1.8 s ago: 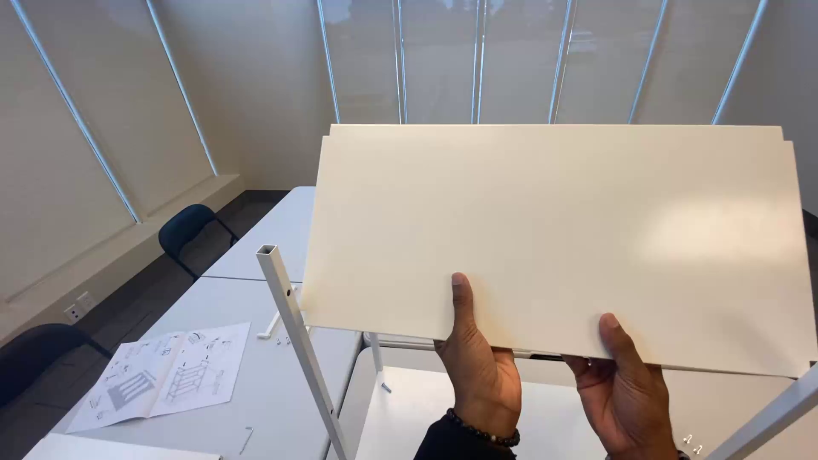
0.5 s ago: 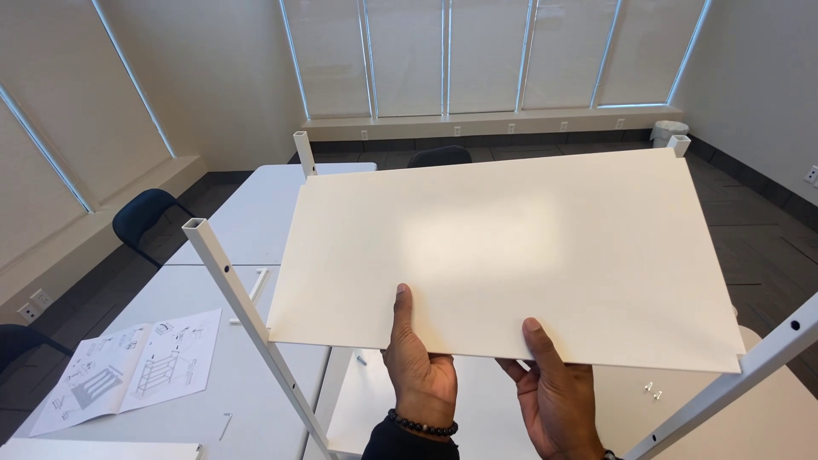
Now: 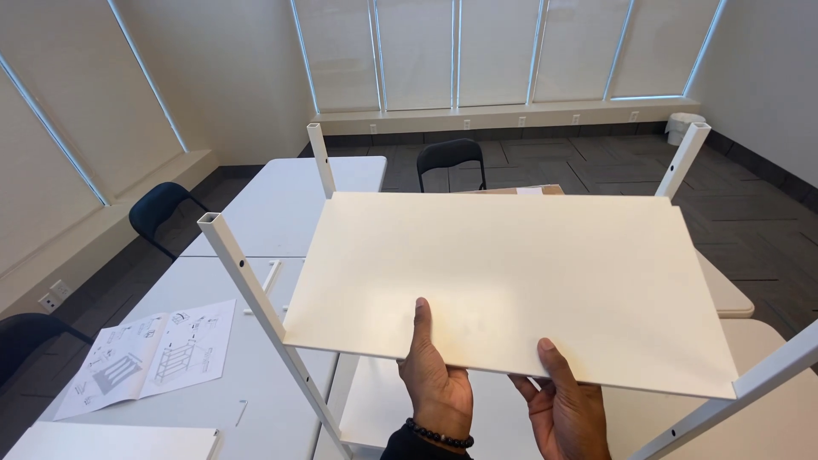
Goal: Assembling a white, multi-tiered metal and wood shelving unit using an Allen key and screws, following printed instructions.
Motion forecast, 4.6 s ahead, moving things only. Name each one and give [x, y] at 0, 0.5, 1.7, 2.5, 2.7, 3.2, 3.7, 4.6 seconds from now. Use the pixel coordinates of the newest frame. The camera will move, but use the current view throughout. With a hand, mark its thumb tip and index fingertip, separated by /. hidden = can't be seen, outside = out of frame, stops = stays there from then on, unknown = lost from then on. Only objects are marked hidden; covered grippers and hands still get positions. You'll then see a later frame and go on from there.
white shelf panel: [504, 281] [499, 319] [485, 335] [486, 342] [488, 345] [487, 340] [496, 336] [491, 342]
left hand: [422, 302]/[414, 321] [428, 334]/[417, 352] [521, 386]/[494, 366] [528, 395]/[497, 373] [532, 396]/[500, 373] [624, 398]/[590, 373] [623, 393]/[589, 368] [622, 398]/[596, 380]
right hand: [544, 345]/[558, 319] [535, 374]/[562, 350] [532, 388]/[542, 371] [601, 418]/[600, 404] [639, 428]/[638, 410] [633, 422]/[628, 395] [669, 456]/[641, 456] outside

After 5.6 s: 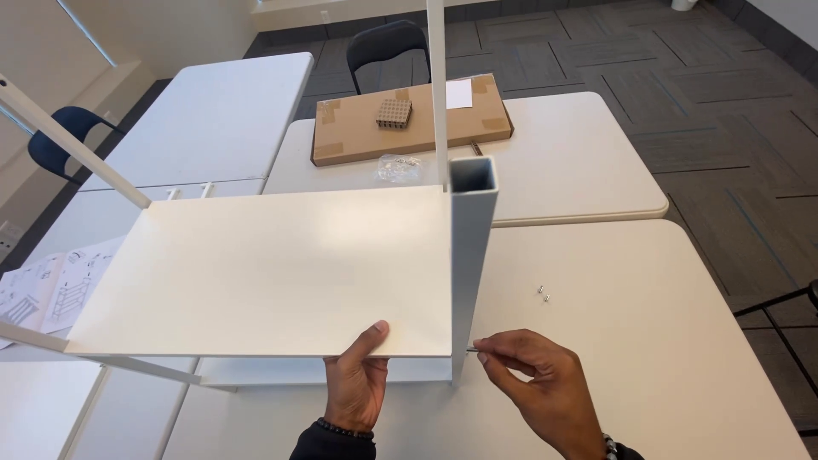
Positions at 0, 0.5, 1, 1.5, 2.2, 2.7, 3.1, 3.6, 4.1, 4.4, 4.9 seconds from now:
left hand: [385, 326]/[364, 320] [386, 328]/[359, 308] [391, 326]/[367, 301] [396, 327]/[379, 306] [392, 329]/[375, 304] [397, 330]/[377, 304] [398, 329]/[380, 306] [397, 324]/[381, 325] stops
right hand: [486, 360]/[473, 347] [473, 360]/[469, 349] [490, 350]/[483, 337] [495, 361]/[500, 350] [489, 358]/[492, 352] [488, 330]/[502, 371] [496, 348]/[494, 363] [496, 337]/[494, 365] [495, 339]/[496, 362] [483, 335]/[490, 367] [487, 342]/[485, 353]

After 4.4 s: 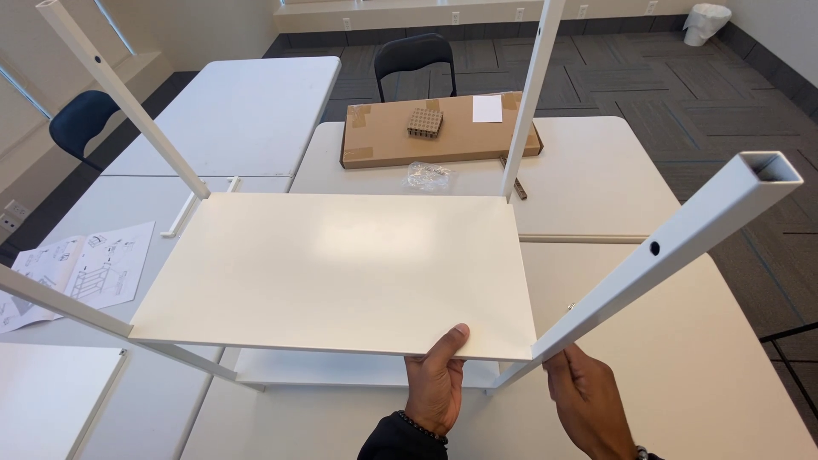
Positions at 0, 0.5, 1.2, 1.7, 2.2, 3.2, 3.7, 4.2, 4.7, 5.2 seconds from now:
white shelf panel: [345, 270] [348, 269] [350, 268] [351, 269] [350, 268] [355, 273] [339, 263] [346, 268] [353, 273] [372, 290]
left hand: [466, 328]/[450, 326] [466, 327]/[452, 328] [466, 325]/[453, 318] [466, 324]/[454, 323] [466, 325]/[453, 327] [458, 334]/[432, 310] [465, 328]/[447, 315] [464, 328]/[435, 304] [467, 328]/[453, 318] [465, 328]/[455, 329]
right hand: [554, 347]/[559, 379] [555, 355]/[549, 366] [563, 337]/[566, 381] [559, 349]/[555, 349] [559, 346]/[568, 369] [547, 351]/[560, 387] [555, 359]/[539, 382] [551, 347]/[549, 391] [554, 350]/[562, 388] [550, 345]/[561, 388]

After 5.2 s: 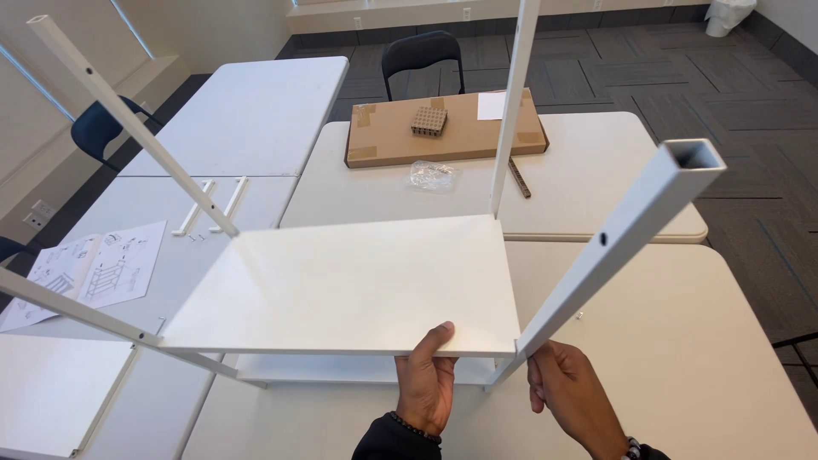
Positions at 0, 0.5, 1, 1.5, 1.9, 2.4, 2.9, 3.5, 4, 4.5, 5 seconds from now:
white shelf panel: [354, 286] [362, 286] [376, 281] [369, 277] [369, 277] [369, 277] [374, 259] [366, 256] [359, 259] stops
small silver screw: hidden hidden hidden hidden [509, 354] [518, 252] [511, 186] [495, 181] [501, 186] [489, 206] [486, 202]
left hand: [451, 324]/[441, 325] [445, 326]/[433, 326] [470, 361]/[461, 358] [478, 391]/[475, 385] [489, 400]/[496, 410] [454, 226]/[464, 223] [466, 204]/[440, 226] [456, 189]/[439, 212] [451, 191]/[435, 213] stops
right hand: [535, 342]/[545, 385] [541, 335]/[540, 378] [501, 372]/[492, 369] [508, 380]/[494, 377] [516, 359]/[511, 354] [522, 262]/[520, 254] [525, 181]/[514, 188] [509, 168]/[495, 178] [515, 175]/[506, 182] [492, 201]/[489, 200] [485, 200]/[488, 198]

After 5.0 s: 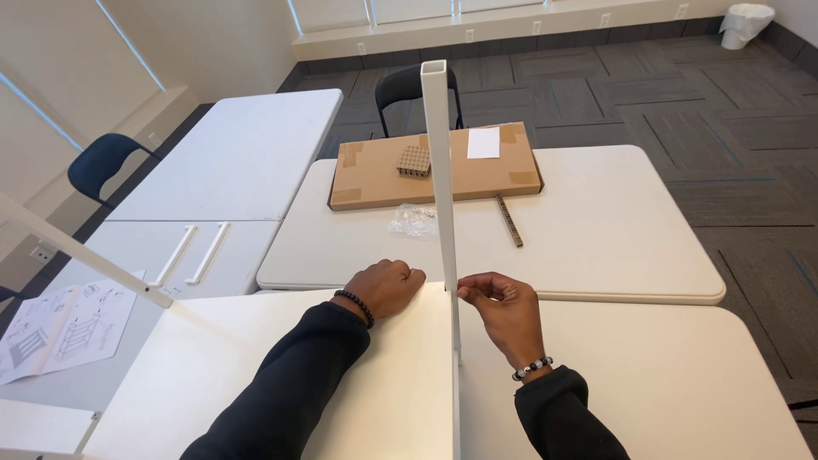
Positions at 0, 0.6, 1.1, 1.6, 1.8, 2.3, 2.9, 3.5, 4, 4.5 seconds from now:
right hand: [457, 288]/[461, 283] [468, 278]/[463, 302] [478, 268]/[474, 313] [468, 285]/[461, 297] [471, 278]/[468, 309] [469, 284]/[476, 313] [467, 282]/[481, 312] [471, 294]/[475, 310] [471, 287]/[468, 303] [470, 290]/[468, 299]

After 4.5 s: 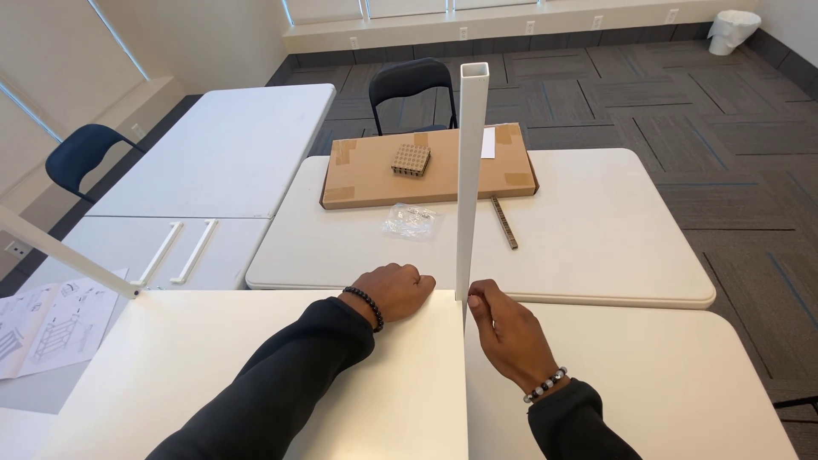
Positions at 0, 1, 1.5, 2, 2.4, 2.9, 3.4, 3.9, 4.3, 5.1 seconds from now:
white shelf panel: [279, 382] [280, 383] [280, 381] [279, 383] [280, 383] [281, 381] [280, 382] [278, 386] [295, 399] [295, 399]
left hand: [424, 278]/[408, 300] [424, 279]/[406, 303] [426, 279]/[409, 301] [426, 280]/[409, 304] [427, 281]/[409, 303] [428, 280]/[409, 303] [430, 281]/[410, 305] [430, 286]/[415, 309] [440, 386]/[443, 353] outside
right hand: [476, 295]/[473, 304] [476, 301]/[471, 303] [479, 300]/[474, 299] [485, 292]/[480, 302] [479, 289]/[481, 307] [480, 303]/[475, 303] [479, 284]/[487, 311] [486, 288]/[496, 341] [497, 366]/[504, 414] outside

